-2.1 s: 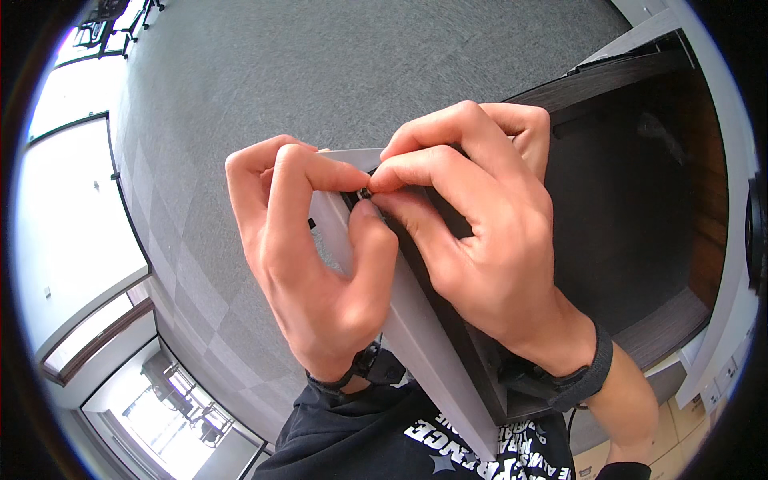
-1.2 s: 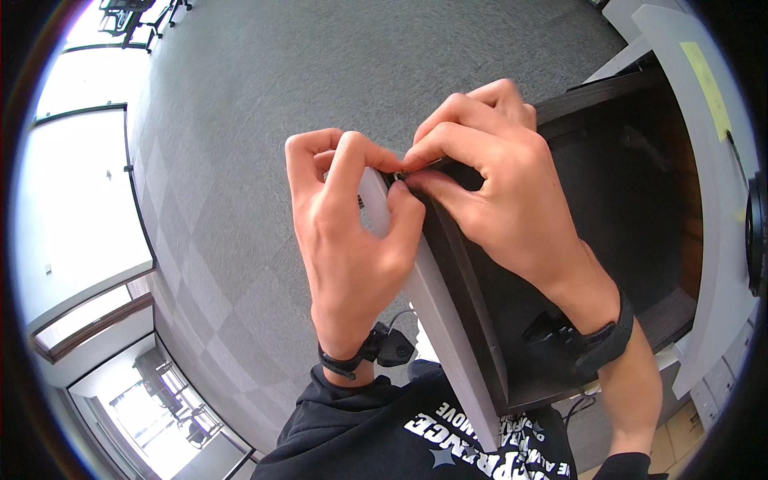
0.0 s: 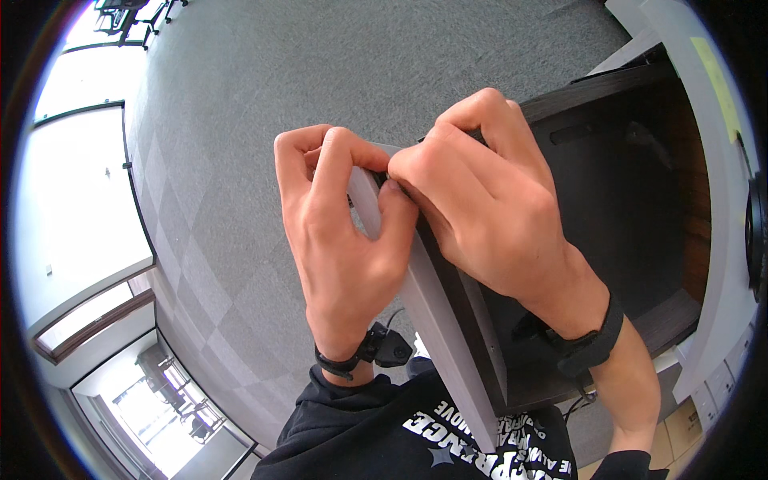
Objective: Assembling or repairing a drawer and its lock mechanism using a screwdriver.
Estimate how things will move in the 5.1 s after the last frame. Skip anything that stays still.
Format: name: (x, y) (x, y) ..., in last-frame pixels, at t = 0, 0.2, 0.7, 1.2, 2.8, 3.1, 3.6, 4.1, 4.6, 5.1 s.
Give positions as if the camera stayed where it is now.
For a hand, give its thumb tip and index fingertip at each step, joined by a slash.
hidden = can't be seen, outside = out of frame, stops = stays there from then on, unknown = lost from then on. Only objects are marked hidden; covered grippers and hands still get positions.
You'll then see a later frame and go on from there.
silver metal lock pin: hidden hidden (385, 179) (408, 158) (400, 163) (399, 167) (402, 166) (394, 162) (386, 162) (302, 28)
left hand: (386, 188)/(374, 169) (383, 189)/(371, 172) (374, 197)/(366, 175) (372, 191)/(364, 171) (368, 190)/(366, 165) (366, 188)/(364, 167) (368, 191)/(363, 169) (366, 186)/(360, 167) (355, 187)/(349, 168) (278, 47)/(275, 37)
right hand: (408, 174)/(402, 166) (411, 183)/(397, 173) (412, 183)/(401, 183) (413, 183)/(402, 180) (400, 169)/(390, 158) (401, 171)/(396, 163) (405, 174)/(400, 162) (395, 165)/(393, 152) (393, 159)/(386, 151) (305, 27)/(303, 17)

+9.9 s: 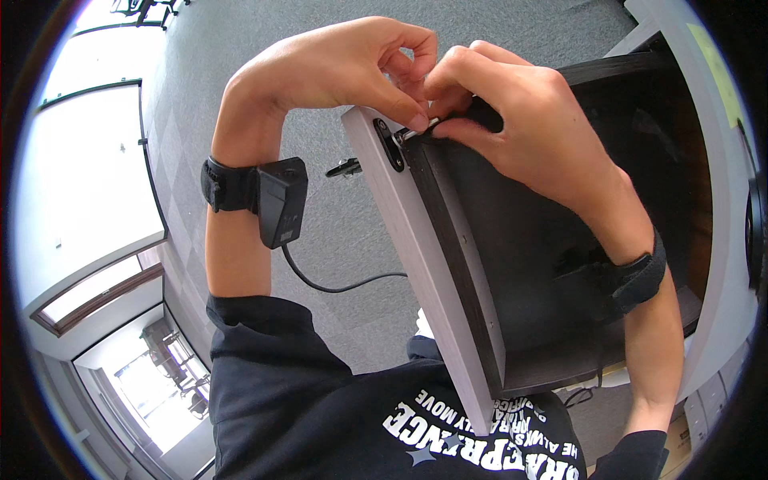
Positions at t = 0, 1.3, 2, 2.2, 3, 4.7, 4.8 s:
silver metal lock pin: (410, 132) (390, 322) (376, 352) (370, 366) (356, 360) (345, 374) (344, 376)
left hand: (419, 126)/(416, 91) (400, 326)/(400, 310) (380, 351)/(381, 345) (376, 360)/(379, 355) (362, 363)/(364, 354) (346, 365)/(354, 358) (345, 369)/(354, 362)
right hand: (433, 128)/(431, 100) (462, 329)/(450, 325) (408, 368)/(396, 370) (389, 369)/(386, 370) (374, 358)/(382, 349) (356, 377)/(359, 376) (355, 376)/(358, 375)

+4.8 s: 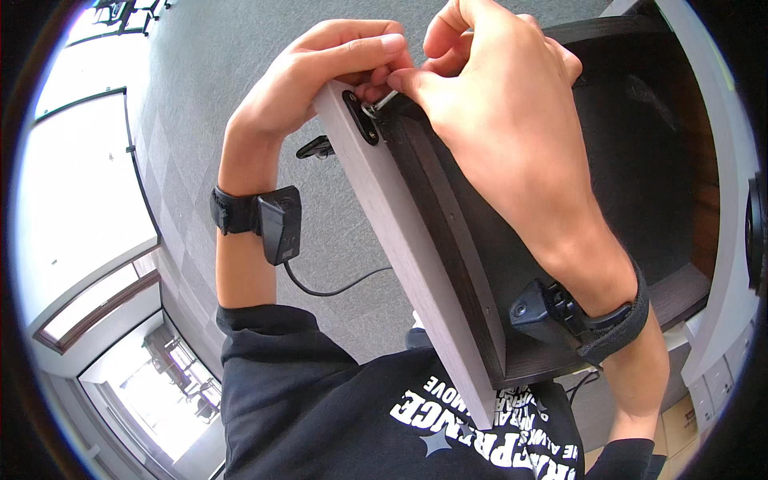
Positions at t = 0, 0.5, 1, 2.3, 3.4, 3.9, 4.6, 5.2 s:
silver metal lock pin: (385, 101) (386, 125) (383, 142) (346, 237) (356, 438) (355, 436) (349, 422) (347, 432)
left hand: (396, 40)/(408, 78) (384, 48)/(392, 94) (368, 68)/(384, 113) (327, 171)/(346, 193) (348, 422)/(355, 415) (357, 423)/(364, 410) (351, 423)/(352, 419) (348, 440)/(351, 423)
right hand: (418, 75)/(428, 57) (399, 95)/(401, 80) (425, 131)/(409, 118) (370, 225)/(369, 221) (359, 435)/(361, 440) (362, 433)/(361, 440) (363, 440)/(359, 445) (364, 441)/(359, 447)

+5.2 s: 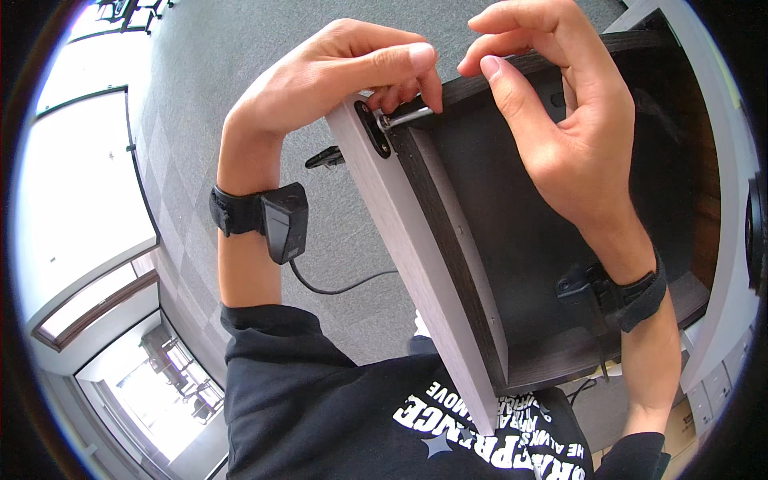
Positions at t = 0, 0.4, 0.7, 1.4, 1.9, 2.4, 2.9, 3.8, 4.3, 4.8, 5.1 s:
silver metal lock pin: (409, 116) (397, 119) (396, 119) (378, 137) (369, 143) (375, 144) (392, 169) (403, 166) (407, 155) (406, 156) (398, 149)
left hand: (429, 65)/(420, 105) (397, 34)/(410, 101) (388, 33)/(402, 100) (350, 36)/(385, 101) (289, 37)/(370, 56) (356, 56)/(391, 80) (381, 146)/(404, 100) (385, 160)/(420, 93) (383, 158)/(412, 132) (388, 154)/(403, 142) (384, 134)/(393, 131)
right hand: (493, 62)/(489, 30) (482, 71)/(475, 46) (448, 100)/(438, 78) (388, 112)/(416, 87) (394, 106)/(413, 77) (395, 118)/(412, 89) (406, 157)/(431, 131) (428, 159)/(443, 150) (468, 148)/(474, 143) (476, 142)/(479, 135) (459, 142)/(465, 133)

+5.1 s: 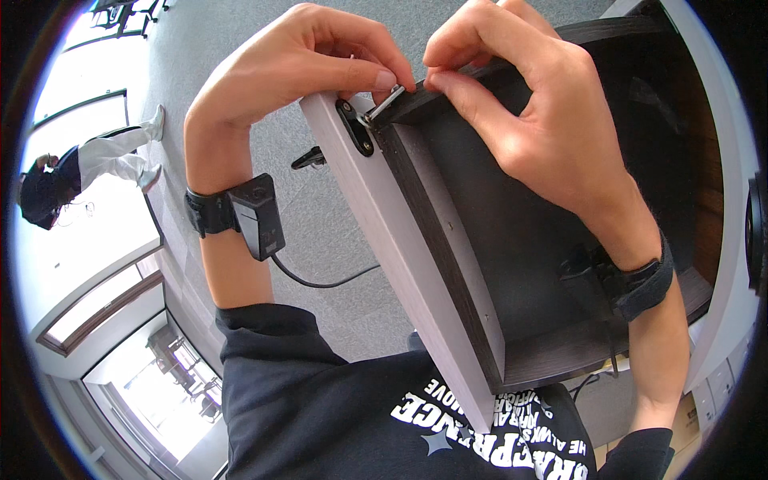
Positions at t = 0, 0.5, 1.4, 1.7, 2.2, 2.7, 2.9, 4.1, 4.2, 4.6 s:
silver metal lock pin: (385, 103) (382, 106) (398, 115) (403, 121) (410, 112) (380, 121) (388, 116) (396, 100) stops
left hand: (369, 87)/(379, 85) (393, 69)/(399, 84) (378, 31)/(414, 94) (389, 45)/(416, 111) (400, 51)/(418, 104) (371, 55)/(391, 112) (378, 50)/(403, 106) (407, 44)/(422, 89) (401, 45)/(418, 90) (401, 49)/(418, 92)
right hand: (443, 75)/(447, 59) (410, 82)/(421, 67) (473, 51)/(474, 45) (528, 57)/(531, 50) unknown

